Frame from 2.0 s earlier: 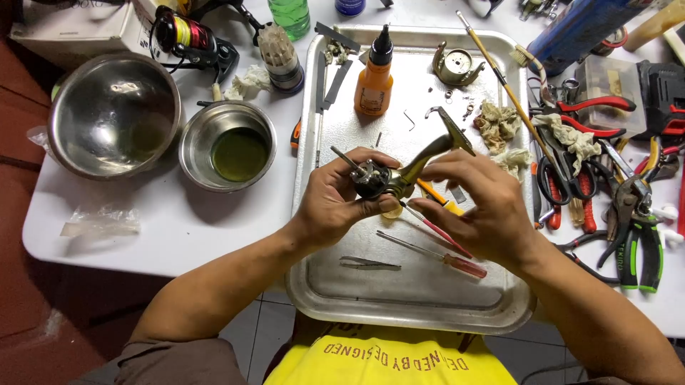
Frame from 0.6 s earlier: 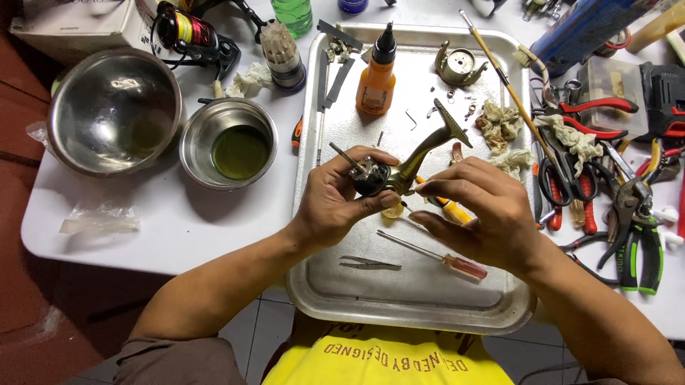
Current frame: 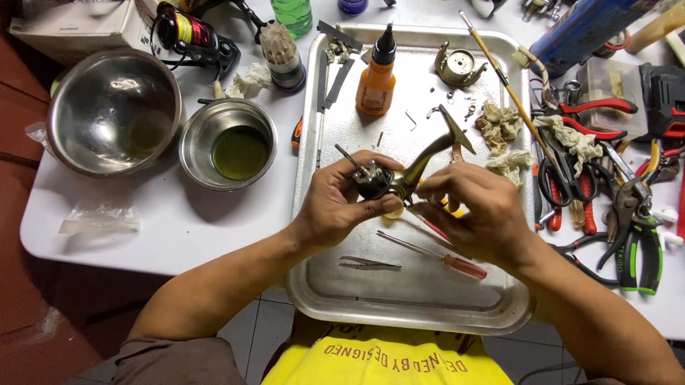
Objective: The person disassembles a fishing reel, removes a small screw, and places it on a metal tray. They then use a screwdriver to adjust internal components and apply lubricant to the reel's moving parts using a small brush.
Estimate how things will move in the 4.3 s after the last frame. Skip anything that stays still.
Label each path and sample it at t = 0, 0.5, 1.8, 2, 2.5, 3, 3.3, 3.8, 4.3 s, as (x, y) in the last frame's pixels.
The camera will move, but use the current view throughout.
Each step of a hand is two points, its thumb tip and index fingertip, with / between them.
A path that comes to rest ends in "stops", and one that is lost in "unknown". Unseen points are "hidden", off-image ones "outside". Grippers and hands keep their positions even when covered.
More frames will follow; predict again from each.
gold fishing reel body: (400, 183) (402, 186) (407, 198) (404, 189) (409, 200) (403, 183) (410, 204) (409, 202) (400, 190)
left hand: (399, 206)/(396, 169) (404, 206)/(400, 167) (402, 221)/(402, 179) (400, 212)/(399, 171) (404, 223)/(405, 180) (402, 205)/(400, 168) (403, 228)/(403, 185) (404, 230)/(402, 185) (399, 217)/(396, 173)
right hand: (417, 200)/(422, 195) (419, 202)/(413, 191) (425, 200)/(416, 213) (418, 210)/(416, 204) (425, 210)/(415, 224) (420, 208)/(419, 206) (422, 214)/(411, 225) (428, 209)/(421, 209) (424, 209)/(425, 211)

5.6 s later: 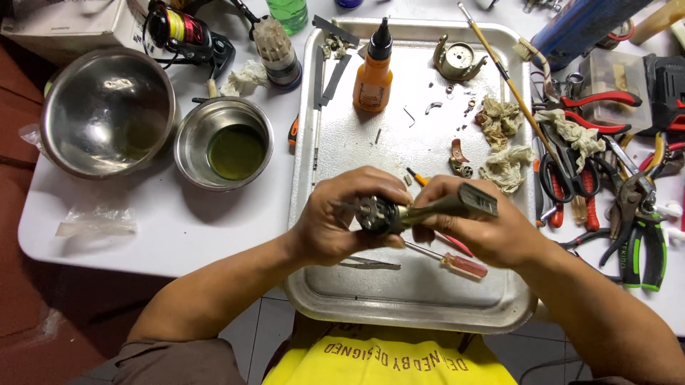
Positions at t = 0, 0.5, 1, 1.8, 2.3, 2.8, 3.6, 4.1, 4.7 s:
gold fishing reel body: (405, 215) (401, 207) (407, 207) (401, 187) (397, 172) (393, 168) (365, 140) (354, 126) (400, 173)
left hand: (404, 245)/(404, 198) (401, 236)/(397, 191) (404, 233)/(404, 190) (399, 215)/(398, 173) (389, 187)/(368, 142) (385, 186)/(366, 138) (352, 143)/(339, 110) (340, 131)/(330, 91) (386, 185)/(380, 121)
right hand: (420, 221)/(417, 221) (414, 215)/(411, 224) (410, 213)/(407, 216) (406, 212)/(398, 209) (407, 204)/(397, 198) (412, 204)/(410, 201) (498, 116)/(504, 122) (493, 118)/(500, 119) (410, 209)/(420, 179)

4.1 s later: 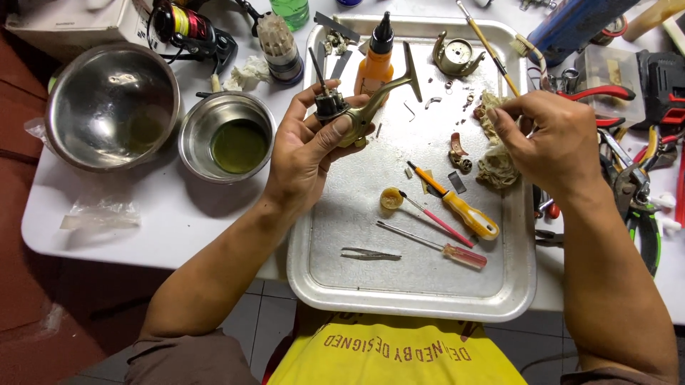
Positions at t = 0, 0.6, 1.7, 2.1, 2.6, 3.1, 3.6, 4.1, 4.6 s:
gold fishing reel body: (356, 118) (401, 164) (402, 171) (359, 134) (313, 114) (312, 114) (332, 124) stops
crumpled off-white rag: (498, 168) (498, 168) (498, 168) (498, 168) (498, 168) (501, 159) (502, 152) stops
left hand: (343, 122)/(333, 84) (389, 174)/(382, 113) (400, 192)/(394, 136) (361, 142)/(359, 102) (310, 111)/(306, 65) (301, 108)/(305, 68) (330, 124)/(324, 78) (335, 129)/(312, 68) (333, 133)/(319, 76)
right hand: (491, 111)/(497, 113) (411, 200)/(421, 170) (421, 185)/(418, 184) (470, 136)/(480, 120) (509, 166)/(516, 153) (505, 151)/(522, 139) (510, 117)/(525, 101) (501, 116)/(512, 108) (474, 134)/(481, 122)

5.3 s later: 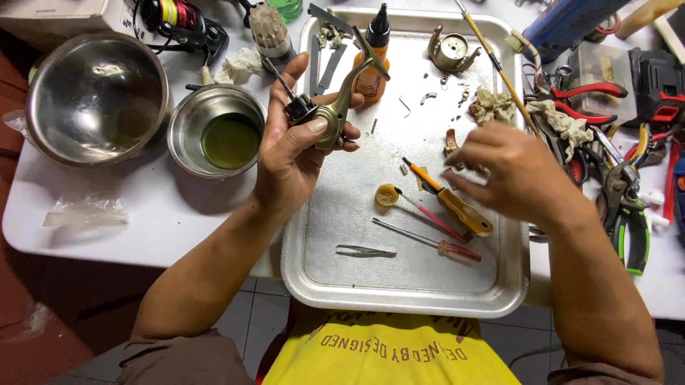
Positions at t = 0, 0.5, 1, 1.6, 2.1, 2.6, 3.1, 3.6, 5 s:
gold fishing reel body: (325, 119) (330, 122) (333, 122) (333, 124) (268, 93) (247, 83) (246, 81) (249, 82) (258, 83)
left hand: (321, 123)/(307, 62) (324, 127)/(310, 65) (329, 126)/(315, 65) (328, 130)/(316, 63) (267, 93)/(235, 35) (242, 79)/(209, 29) (242, 76)/(213, 29) (246, 77)/(212, 27) (256, 77)/(228, 27)
right hand: (444, 180)/(449, 169) (414, 223)/(433, 216) (413, 219)/(430, 206) (418, 196)/(430, 183) (404, 169)/(398, 147) (324, 160)/(307, 154) (335, 130)/(330, 127) (331, 150)/(314, 135) (320, 140)/(328, 138)

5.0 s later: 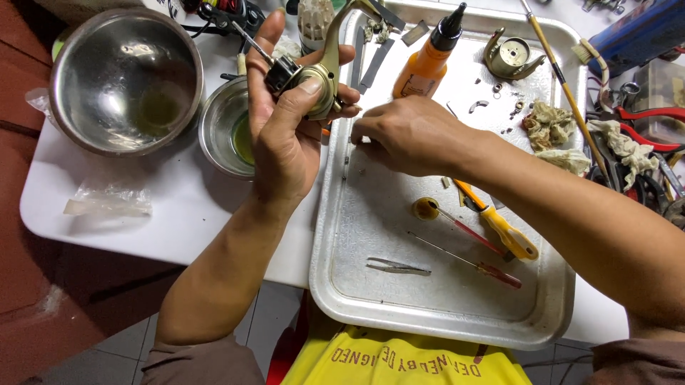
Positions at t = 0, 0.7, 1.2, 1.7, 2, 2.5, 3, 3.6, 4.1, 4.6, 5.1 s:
gold fishing reel body: (312, 87) (313, 87) (315, 86) (318, 89) (314, 87) (315, 88) (316, 88) (318, 90) (335, 98) (347, 105) (448, 172)
small dark screw: (348, 143) (348, 143) (348, 143) (348, 143) (348, 143) (348, 143) (348, 143) (348, 143) (379, 139) (391, 139) (499, 204)
small dark screw: (348, 159) (348, 159) (348, 159) (348, 159) (343, 157) (344, 158) (360, 165) (382, 175) stops
left hand: (313, 82)/(283, 21) (313, 82)/(284, 18) (317, 84)/(286, 17) (319, 86)/(289, 21) (316, 85)/(284, 17) (317, 86)/(288, 21) (317, 84)/(288, 19) (319, 86)/(291, 21) (337, 97)/(311, 28) (350, 114)/(324, 32) (441, 195)/(437, 85)
right hand: (361, 147)/(370, 145) (363, 125)/(371, 127) (352, 112)/(356, 127) (377, 137)/(385, 143) (344, 156)/(344, 158) (341, 161)/(356, 157) (379, 128)/(382, 129) (405, 131)/(404, 129) (392, 143)/(392, 137) (407, 133)/(408, 141) (508, 212)/(516, 192)

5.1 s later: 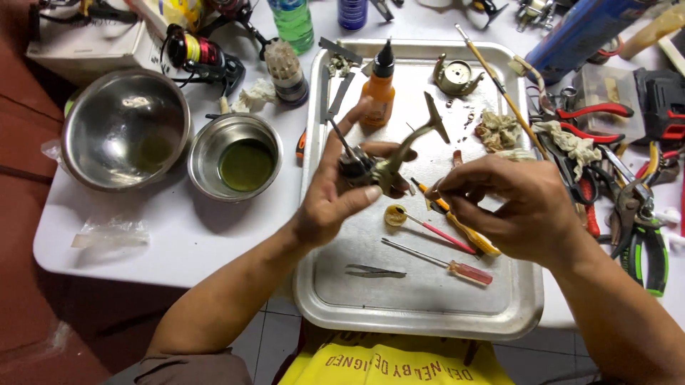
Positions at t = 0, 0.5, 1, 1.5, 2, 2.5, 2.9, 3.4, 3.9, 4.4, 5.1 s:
gold fishing reel body: (383, 173) (435, 187) (423, 194) (422, 194) (422, 193) (419, 191) (415, 184) (408, 176) (310, 104) (305, 101) (375, 143)
small dark screw: (428, 195) (465, 189) (449, 194) (444, 192) (442, 193) (439, 189) (436, 182) hidden hidden hidden hidden
left hand: (378, 192)/(365, 104) (428, 201)/(437, 124) (404, 225)/(422, 132) (395, 226)/(421, 135) (397, 227)/(422, 135) (393, 227)/(420, 134) (386, 222)/(419, 130) (389, 211)/(409, 119) (305, 137)/(282, 66) (301, 137)/(277, 63) (365, 199)/(349, 95)
right hand: (442, 203)/(443, 184) (473, 191)/(477, 182) (453, 197)/(454, 185) (447, 194)/(454, 184) (456, 209)/(447, 191) (450, 206)/(442, 192) (453, 200)/(447, 181) (463, 197)/(460, 171) (381, 170)/(375, 163) (363, 160)/(360, 157) (395, 169)/(391, 154)

